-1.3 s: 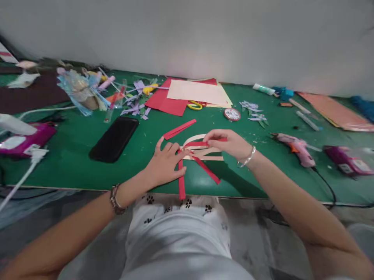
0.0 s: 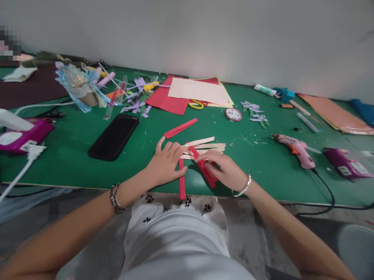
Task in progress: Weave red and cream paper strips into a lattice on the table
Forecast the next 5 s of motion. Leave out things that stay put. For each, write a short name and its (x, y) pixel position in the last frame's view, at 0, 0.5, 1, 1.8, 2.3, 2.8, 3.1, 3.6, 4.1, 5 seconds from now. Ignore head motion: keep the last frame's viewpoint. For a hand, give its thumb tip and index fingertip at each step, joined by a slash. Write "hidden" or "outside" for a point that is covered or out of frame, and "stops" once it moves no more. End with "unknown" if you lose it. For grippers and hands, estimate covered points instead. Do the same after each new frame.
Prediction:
folded red paper strip: (204, 168) (199, 164) (195, 172) (201, 170) (206, 165) (208, 165) (208, 165) (207, 163) (205, 166) (210, 158)
folded red paper strip: (182, 178) (182, 178) (182, 178) (182, 178) (182, 178) (182, 178) (182, 178) (184, 176) (189, 165) (189, 165)
folded cream paper strip: (192, 157) (191, 160) (188, 160) (193, 160) (195, 157) (193, 158) (193, 157) (192, 157) (192, 155) (197, 147)
folded cream paper strip: (199, 142) (199, 142) (199, 142) (199, 142) (199, 142) (199, 142) (199, 142) (199, 142) (199, 142) (205, 135)
left hand: (184, 164)/(185, 153) (185, 164)/(188, 145) (182, 157)/(186, 146) (182, 162)/(187, 146) (183, 163)/(185, 145) (184, 162)/(185, 145) (184, 162)/(185, 144) (185, 162)/(185, 146) (185, 162)/(186, 147) (190, 154)/(190, 140)
right hand: (206, 163)/(194, 163) (201, 168)/(192, 166) (195, 167)/(185, 165) (205, 167)/(201, 167) (209, 160)/(211, 164) (209, 159)/(211, 166) (211, 156)/(214, 162) (208, 155)/(211, 158) (205, 156)/(205, 159) (212, 143)/(214, 150)

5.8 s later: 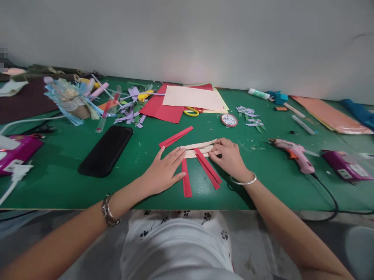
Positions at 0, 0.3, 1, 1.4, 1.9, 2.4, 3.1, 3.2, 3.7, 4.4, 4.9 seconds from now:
folded red paper strip: (186, 177) (186, 177) (186, 177) (186, 177) (186, 177) (186, 177) (182, 179) stops
left hand: (185, 170)/(187, 154) (185, 172)/(186, 155) (185, 173)/(185, 154) (184, 173)/(186, 153) (186, 163)/(186, 154) (183, 167)/(186, 155) (185, 160)/(184, 159) (185, 159)/(184, 159) (184, 159)/(184, 157) (183, 165)/(183, 156) (185, 161)/(182, 156)
right hand: (210, 152)/(212, 157) (215, 151)/(217, 158) (207, 150)/(202, 151) (202, 157)/(202, 159) (202, 159)/(205, 163) (204, 155)/(203, 159) (201, 160)/(202, 162) (201, 162)/(202, 163) (199, 162)/(202, 161) (202, 161)/(203, 164) (202, 160)/(203, 163)

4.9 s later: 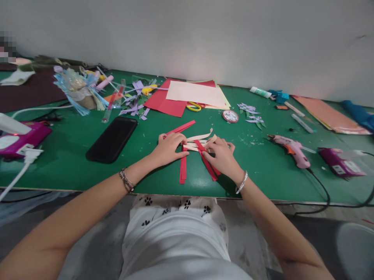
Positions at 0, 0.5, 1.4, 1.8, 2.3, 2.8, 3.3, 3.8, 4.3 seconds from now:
folded cream paper strip: (193, 149) (193, 148) (194, 147) (193, 149) (194, 148) (194, 149) (205, 149) (207, 146) (206, 150)
folded cream paper strip: (196, 144) (196, 144) (197, 144) (197, 144) (199, 143) (201, 143) (205, 141) stops
left hand: (188, 152)/(185, 147) (188, 151)/(186, 146) (188, 145)/(187, 145) (186, 151)/(186, 148) (185, 147)/(187, 145) (184, 148)/(190, 147) (191, 150)/(192, 149) (192, 148)/(191, 150) (187, 146)/(194, 142)
right hand: (204, 152)/(204, 155) (203, 152)/(204, 155) (204, 152)/(205, 155) (203, 151)/(205, 155) (206, 148)/(206, 151) (204, 152)/(203, 155) (216, 150)/(214, 147) (215, 149)/(216, 151) (216, 149)/(214, 148)

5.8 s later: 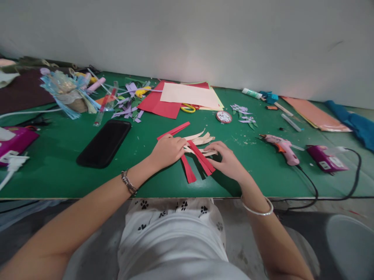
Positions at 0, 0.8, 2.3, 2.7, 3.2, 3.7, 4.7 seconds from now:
folded red paper strip: (201, 157) (201, 158) (198, 149) (195, 147) (195, 156) (195, 158) (195, 160)
folded cream paper strip: (200, 141) (200, 141) (195, 144) (197, 153) (201, 142) (204, 147) (197, 144)
left hand: (182, 147)/(184, 146) (185, 148)/(181, 150) (184, 147)/(181, 150) (184, 147)/(182, 150) (184, 147)/(181, 151) (185, 151)/(182, 151) (185, 154)/(182, 151)
right hand: (205, 157)/(203, 153) (200, 153)/(198, 156) (198, 139)/(202, 144) (198, 138)/(202, 142) (198, 137)/(202, 142) (199, 136)/(203, 140) (201, 146)/(197, 143)

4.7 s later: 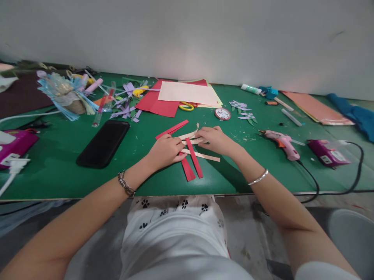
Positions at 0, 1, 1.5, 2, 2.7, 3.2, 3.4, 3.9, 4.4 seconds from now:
folded cream paper strip: (203, 156) (203, 156) (203, 156) (203, 156) (203, 156) (203, 156) (203, 156) (198, 151) (197, 149)
left hand: (184, 152)/(181, 149) (184, 151)/(182, 149) (185, 152)/(182, 149) (185, 152)/(183, 149) (185, 151)/(183, 148) (184, 153)/(184, 144) (183, 154)/(184, 144) (186, 158)/(183, 137) (183, 156)/(183, 139)
right hand: (200, 144)/(196, 141) (187, 133)/(199, 137) (190, 139)/(194, 142) (192, 134)/(194, 140) (195, 136)/(199, 140) (197, 143)/(199, 144) (198, 150)/(195, 142) stops

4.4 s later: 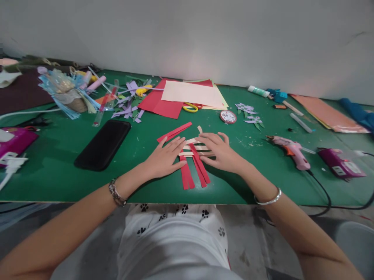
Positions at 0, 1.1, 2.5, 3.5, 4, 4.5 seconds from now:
folded cream paper strip: (200, 154) (197, 156) (198, 157) (195, 159) stops
left hand: (185, 161)/(186, 142) (181, 154)/(183, 142) (190, 162)/(190, 155) (186, 168)/(191, 151) (184, 182)/(185, 158) (184, 181)/(186, 159)
right hand: (201, 154)/(194, 142) (202, 143)/(200, 144) (202, 158)/(202, 159) (208, 163)/(205, 166) (210, 166)/(207, 169) (208, 165)/(204, 169)

